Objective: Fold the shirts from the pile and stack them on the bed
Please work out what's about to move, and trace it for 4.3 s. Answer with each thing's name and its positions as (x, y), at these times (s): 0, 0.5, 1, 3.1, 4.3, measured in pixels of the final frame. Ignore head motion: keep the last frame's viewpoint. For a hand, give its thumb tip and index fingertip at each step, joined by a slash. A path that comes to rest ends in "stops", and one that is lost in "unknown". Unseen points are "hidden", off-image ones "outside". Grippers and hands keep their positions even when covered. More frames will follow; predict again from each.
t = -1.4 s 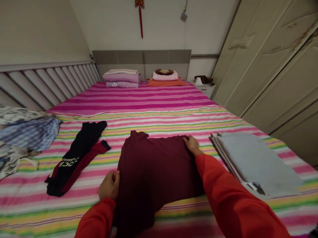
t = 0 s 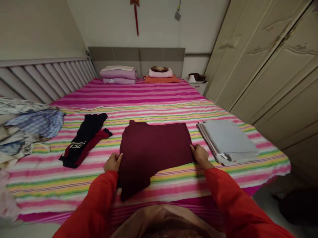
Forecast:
right hand: (191, 144)/(194, 148) (198, 146)/(201, 149) (186, 144)/(188, 140) (185, 146)/(185, 142) (185, 146)/(185, 142)

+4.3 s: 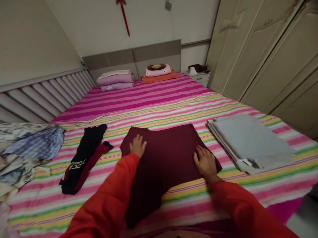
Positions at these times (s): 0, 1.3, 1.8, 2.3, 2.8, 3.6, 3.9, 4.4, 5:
maroon short-sleeved shirt: (164, 160) (157, 159) (158, 159) (160, 160) (158, 161) (157, 160) stops
left hand: (148, 144)/(145, 138) (125, 169)/(124, 160) stops
right hand: (195, 153)/(195, 147) (164, 169)/(163, 158) (170, 148)/(170, 140) (189, 130)/(188, 127) (189, 125)/(186, 124) (172, 135)/(172, 129) (185, 132)/(187, 127) (200, 139)/(198, 137) (202, 138)/(203, 139)

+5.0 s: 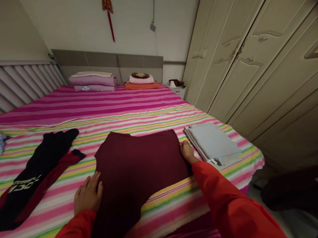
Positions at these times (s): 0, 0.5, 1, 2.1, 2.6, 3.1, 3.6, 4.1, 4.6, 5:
left hand: (99, 182)/(99, 172) (99, 182)/(99, 173) (98, 185)/(99, 173) (100, 182)/(100, 171) (99, 182)/(100, 172) (156, 181)/(154, 169) (71, 210)/(76, 211) (90, 213)/(86, 217) (91, 197)/(90, 186) (136, 166)/(137, 157)
right hand: (180, 143)/(181, 144) (179, 139)/(180, 139) (173, 133)/(173, 133) (164, 155)/(165, 147) (179, 159)/(178, 152) stops

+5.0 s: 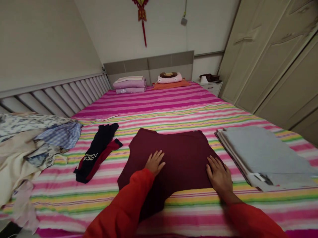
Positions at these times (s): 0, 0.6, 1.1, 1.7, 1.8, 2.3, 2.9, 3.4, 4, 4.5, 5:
left hand: (161, 161)/(162, 153) (149, 137)/(150, 135) (157, 134)/(154, 134) (151, 134)/(151, 131) (147, 134)/(145, 131) (150, 136)/(144, 132) (163, 163)/(162, 154) (129, 175)/(127, 167) (142, 174)/(143, 164) (142, 176)/(142, 164) (142, 178)/(142, 165)
right hand: (208, 165)/(207, 157) (208, 165)/(206, 157) (208, 165)/(206, 157) (208, 166)/(206, 157) (208, 166)/(206, 158) (208, 165)/(206, 157) (209, 164)/(207, 157) (208, 163)/(206, 155) (180, 171)/(179, 160) (202, 136)/(202, 135) (203, 129)/(203, 130)

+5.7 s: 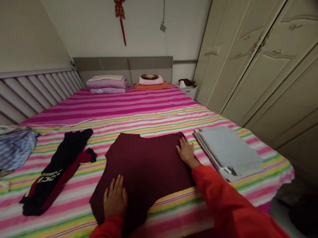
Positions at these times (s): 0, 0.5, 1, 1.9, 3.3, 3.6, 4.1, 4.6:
maroon short-sleeved shirt: (150, 168) (151, 166) (150, 169) (151, 163) (151, 155) stops
left hand: (122, 189)/(122, 175) (122, 187)/(122, 175) (96, 215)/(104, 199) (106, 186)/(109, 183) (138, 164)/(140, 156) (108, 172)/(100, 174) (138, 163)/(142, 157) (131, 164)/(131, 156)
right hand: (175, 147)/(176, 141) (187, 165)/(185, 157) (205, 183)/(205, 169) (199, 162)/(198, 161) (189, 150)/(191, 153) (188, 151)/(190, 154) (157, 162)/(155, 152) (167, 158)/(167, 150)

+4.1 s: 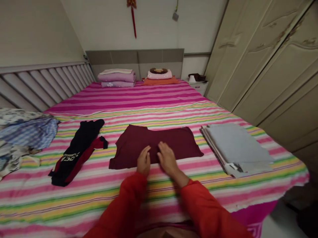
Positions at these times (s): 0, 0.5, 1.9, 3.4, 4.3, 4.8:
maroon short-sleeved shirt: (155, 144) (155, 145) (157, 147) (158, 153) (162, 157) (161, 158)
left hand: (146, 152)/(149, 147) (139, 153)/(138, 146) (128, 170)/(139, 158) (149, 169)/(151, 158) (134, 137)/(138, 130) (133, 136)/(135, 135)
right hand: (163, 152)/(162, 144) (173, 150)/(173, 143) (188, 163)/(176, 154) (166, 170)/(161, 158) (183, 137)/(177, 132) (183, 137)/(181, 136)

